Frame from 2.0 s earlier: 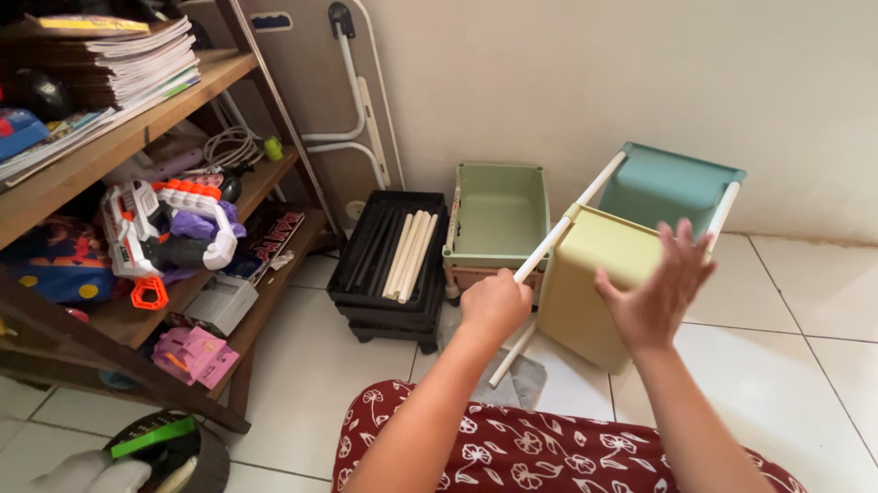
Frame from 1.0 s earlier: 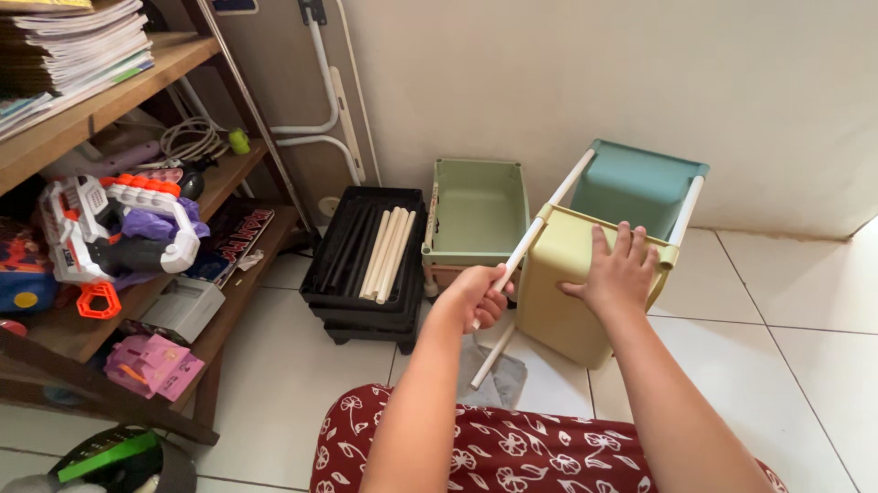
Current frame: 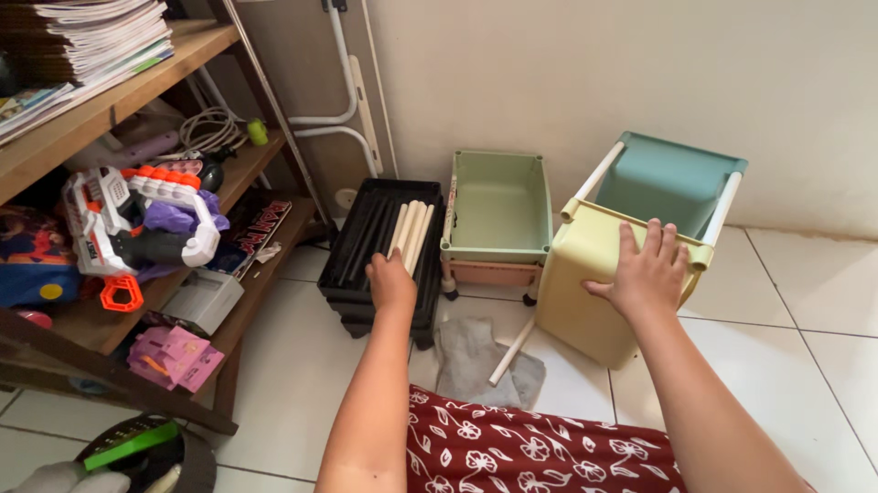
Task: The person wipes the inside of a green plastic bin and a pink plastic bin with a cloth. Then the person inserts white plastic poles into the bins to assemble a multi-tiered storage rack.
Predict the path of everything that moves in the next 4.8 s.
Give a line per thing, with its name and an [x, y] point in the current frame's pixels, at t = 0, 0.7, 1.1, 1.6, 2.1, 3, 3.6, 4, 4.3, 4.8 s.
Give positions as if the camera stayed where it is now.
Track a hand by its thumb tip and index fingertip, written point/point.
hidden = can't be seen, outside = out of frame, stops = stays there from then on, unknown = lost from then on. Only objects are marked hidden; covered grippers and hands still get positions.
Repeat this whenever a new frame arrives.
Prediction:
two-tier rack with teal and yellow bins: [638, 246] [635, 245] [670, 247] [718, 257] [693, 269] [693, 254] [693, 257] [688, 250] stops
white plastic pole: [512, 352] [512, 352] [525, 328] [539, 295] [534, 270] [650, 265] [628, 307] stops
left hand: [398, 269]/[395, 249] [495, 315]/[495, 300] [531, 357]/[523, 340] [524, 313]/[505, 314] [521, 293]/[511, 295] [615, 282]/[598, 280] [588, 333]/[584, 324] [610, 327]/[589, 331] [616, 322]/[589, 346] [609, 323]/[588, 328]
right hand: [585, 290]/[629, 222] [586, 292]/[629, 222] [620, 305]/[681, 246] [676, 306]/[775, 256] [696, 329]/[795, 290] [613, 356]/[657, 343] [612, 314]/[696, 269] [609, 309]/[682, 266] [611, 307]/[698, 266] [611, 304]/[693, 265]

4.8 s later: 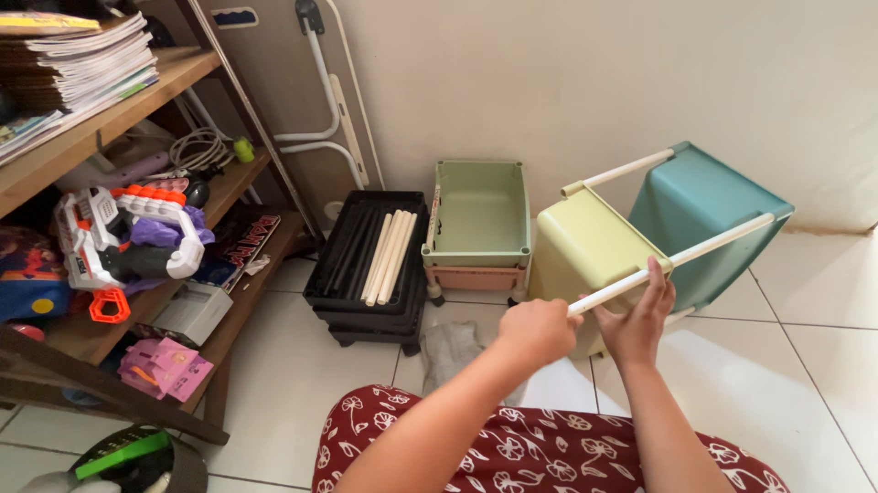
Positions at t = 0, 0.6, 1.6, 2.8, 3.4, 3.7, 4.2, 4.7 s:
two-tier rack with teal and yellow bins: [652, 244] [652, 243] [642, 243] [661, 251] [646, 260] [629, 290] [614, 315] [599, 312]
white plastic pole: [599, 296] [597, 294] [381, 238] [409, 270] stops
gray cloth: [456, 356] [456, 356] [456, 356] [471, 367] [473, 366] [454, 361] [335, 329] [324, 382]
left hand: [579, 317]/[561, 324] [578, 319]/[558, 323] [369, 271]/[368, 254] [484, 399]/[487, 342] [467, 363]/[484, 354] [431, 364]/[457, 351] [327, 350]/[328, 326] [441, 296]/[449, 273]
right hand: [583, 300]/[656, 258] [584, 301]/[655, 258] [667, 263]/[672, 265] [547, 319]/[571, 296] [533, 331]/[557, 311] [512, 349]/[536, 328] [507, 365]/[528, 339] [483, 384]/[491, 361]

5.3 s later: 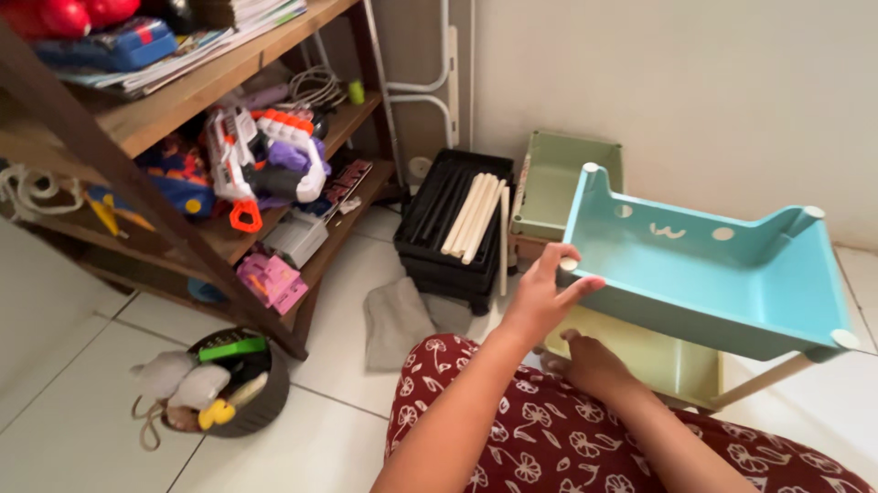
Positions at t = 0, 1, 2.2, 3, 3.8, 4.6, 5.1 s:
two-tier rack with teal and yellow bins: [672, 301] [631, 289] [639, 283] [637, 291] [642, 288] [641, 287] [630, 281]
left hand: [598, 283]/[571, 256] [524, 279]/[517, 265] [548, 222]/[534, 221] [551, 219]/[535, 227] [550, 230]/[537, 235] [547, 235]/[534, 242] [533, 264]/[528, 281]
right hand: [553, 359]/[561, 331] [757, 326]/[750, 333] [768, 246]/[757, 272] [761, 249]/[751, 273] [766, 254]/[752, 278] [766, 261]/[774, 278] [748, 270]/[734, 292]

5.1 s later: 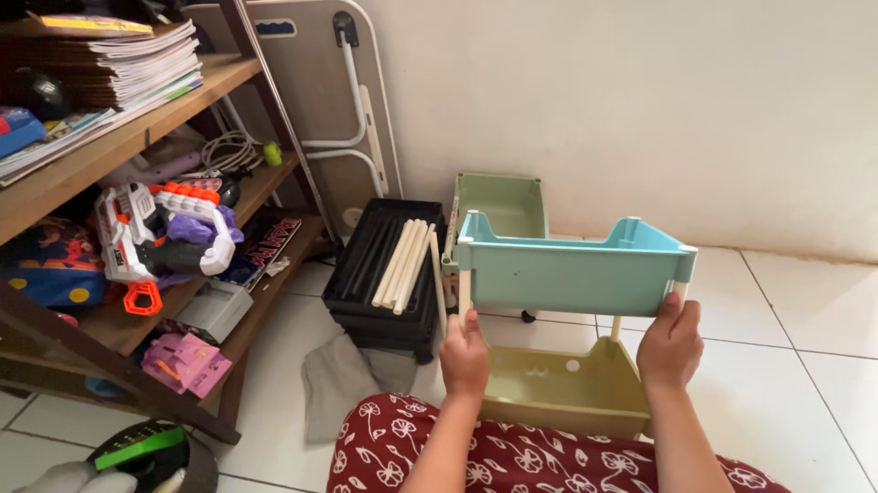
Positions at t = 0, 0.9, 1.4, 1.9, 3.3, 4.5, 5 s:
two-tier rack with teal and yellow bins: [568, 318] [567, 323] [570, 314] [565, 313] [587, 337] stops
left hand: [472, 312]/[471, 328] [469, 341]/[471, 353] [462, 316]/[470, 325] [453, 298]/[465, 301] [471, 342]/[489, 343] [472, 346]/[489, 344] [475, 349]/[493, 342]
right hand: [673, 294]/[667, 315] [675, 334]/[672, 341] [679, 330]/[685, 307] [686, 349]/[674, 339] [716, 370]/[703, 370] [713, 372]/[699, 370] [700, 371]/[695, 372]

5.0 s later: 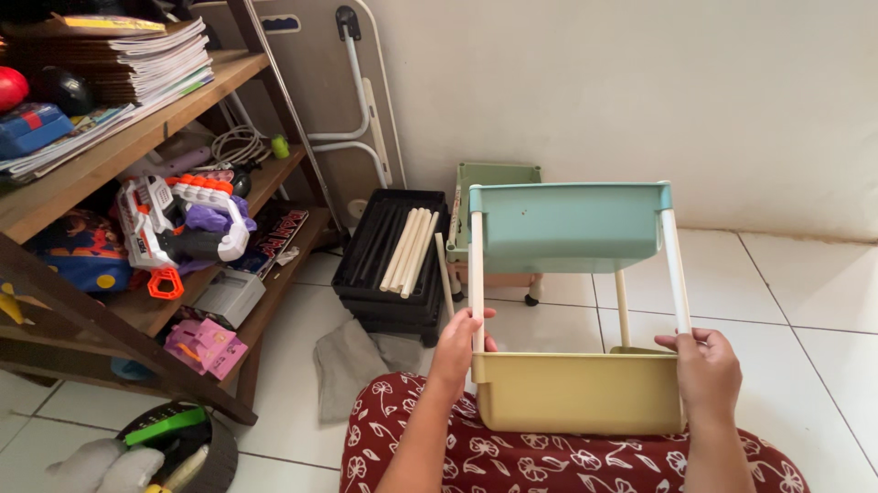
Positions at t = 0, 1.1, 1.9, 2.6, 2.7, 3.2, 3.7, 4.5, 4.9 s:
left hand: [475, 319]/[491, 313] [493, 301]/[520, 295] [503, 320]/[495, 322] [511, 283]/[514, 319] [505, 281]/[513, 319] [506, 305]/[502, 317] [506, 280]/[498, 310] [496, 264]/[490, 257] [494, 244]/[485, 254]
right hand: [683, 334]/[679, 337] [488, 368]/[500, 357] [487, 373]/[506, 369] [484, 375]/[505, 370] [482, 378]/[502, 374] [494, 380]/[504, 374] [485, 375]/[503, 375] [480, 383]/[495, 371] [488, 386]/[496, 373]

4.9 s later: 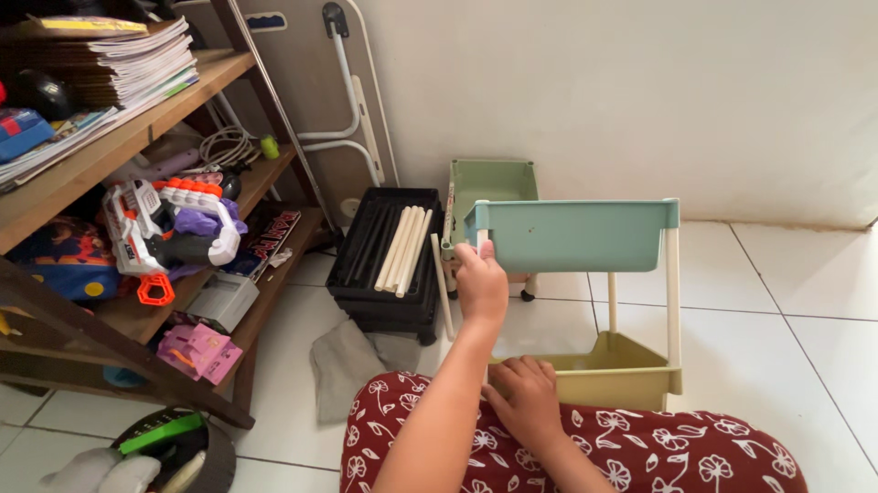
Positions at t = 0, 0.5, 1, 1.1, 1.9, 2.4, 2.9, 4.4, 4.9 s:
left hand: [487, 243]/[479, 254] [487, 291]/[485, 301] [477, 293]/[488, 315] [478, 296]/[492, 314] [479, 295]/[489, 323] [498, 307]/[490, 301] [491, 292]/[489, 320] [499, 295]/[501, 304] [488, 298]/[505, 294]
right hand: [485, 387]/[492, 374] [487, 389]/[497, 372] [488, 394]/[508, 367] [500, 360]/[512, 347] [523, 277]/[501, 217] [520, 267]/[505, 205] stops

